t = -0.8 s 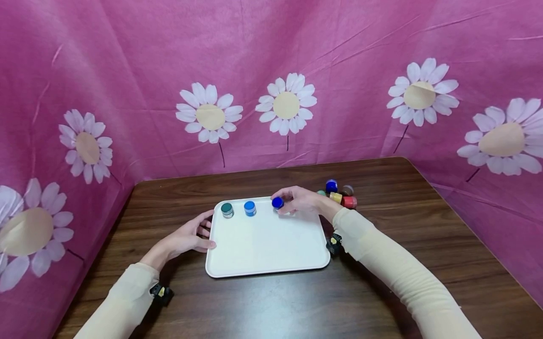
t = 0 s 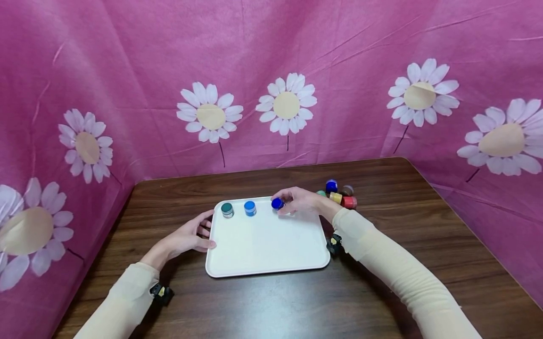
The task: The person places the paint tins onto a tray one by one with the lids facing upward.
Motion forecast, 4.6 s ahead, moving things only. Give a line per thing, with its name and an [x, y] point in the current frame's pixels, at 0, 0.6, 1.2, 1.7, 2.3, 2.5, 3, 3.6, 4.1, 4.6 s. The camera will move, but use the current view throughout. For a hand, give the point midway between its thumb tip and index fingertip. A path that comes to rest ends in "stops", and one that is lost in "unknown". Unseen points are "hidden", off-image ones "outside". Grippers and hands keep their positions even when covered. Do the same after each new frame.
right hand: [280, 208] [279, 209] [279, 209] [279, 209] [280, 208] [283, 207] [303, 192] [343, 187] [356, 205] [351, 213]

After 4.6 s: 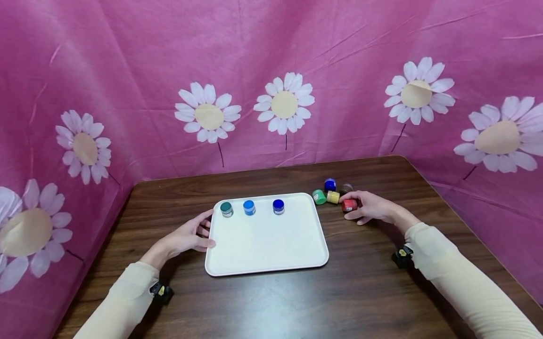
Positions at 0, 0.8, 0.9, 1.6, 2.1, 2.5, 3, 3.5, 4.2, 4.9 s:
red paint tin: [350, 205] [348, 206] [349, 205] [348, 204] [347, 197] [341, 194] [333, 194] [322, 194] [311, 195] [304, 200]
right hand: [349, 211] [348, 212] [348, 211] [350, 208] [350, 200] [344, 197] [335, 199] [324, 198] [313, 199] [307, 205]

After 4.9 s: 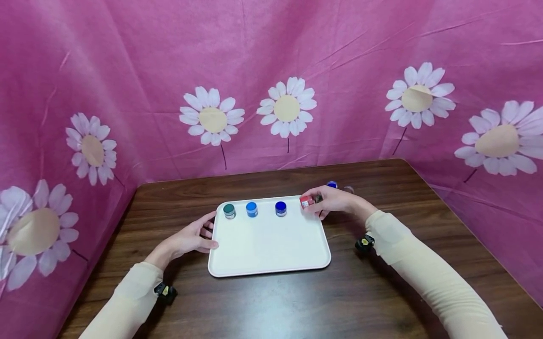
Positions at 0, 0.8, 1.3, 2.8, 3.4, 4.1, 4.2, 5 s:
right hand: [309, 206] [307, 208] [306, 209] [307, 209] [308, 206] [319, 179] [321, 177] [326, 186]

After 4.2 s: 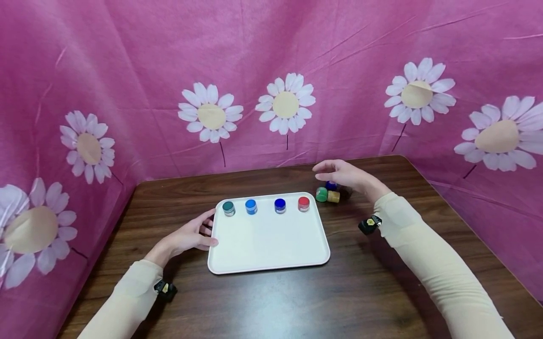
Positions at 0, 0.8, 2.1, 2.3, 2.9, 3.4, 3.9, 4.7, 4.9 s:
dark blue paint tin: [331, 186] [326, 183] [323, 184] [325, 185] [325, 184] [325, 184] [325, 184] [322, 182] [320, 179]
right hand: [320, 175] [326, 184] [324, 185] [326, 184] [327, 182] [328, 182] [327, 182] [325, 177] [323, 175]

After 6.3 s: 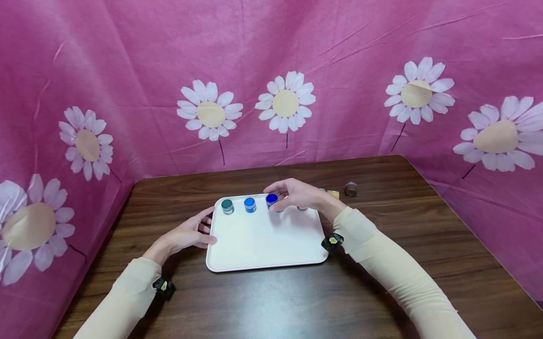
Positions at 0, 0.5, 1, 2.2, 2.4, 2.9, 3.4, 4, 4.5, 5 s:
dark blue paint tin: [272, 201] [253, 211] [235, 224] [227, 238] stops
right hand: [272, 203] [252, 216] [236, 229] [227, 242] [227, 242] [227, 240] [229, 240] [234, 229] [267, 199] [316, 183]

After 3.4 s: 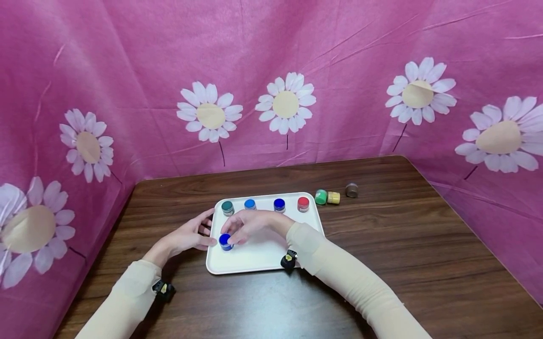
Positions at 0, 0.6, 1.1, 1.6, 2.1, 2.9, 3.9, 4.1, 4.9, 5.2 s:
yellow paint tin: [334, 198] [334, 198] [334, 198] [334, 198] [336, 201] [337, 206] [338, 208] [337, 209] [330, 209] [317, 211]
right hand: [229, 242] [234, 230] [267, 200] [316, 184] [334, 196] [337, 213] [338, 214] [338, 215] [330, 215] [316, 217]

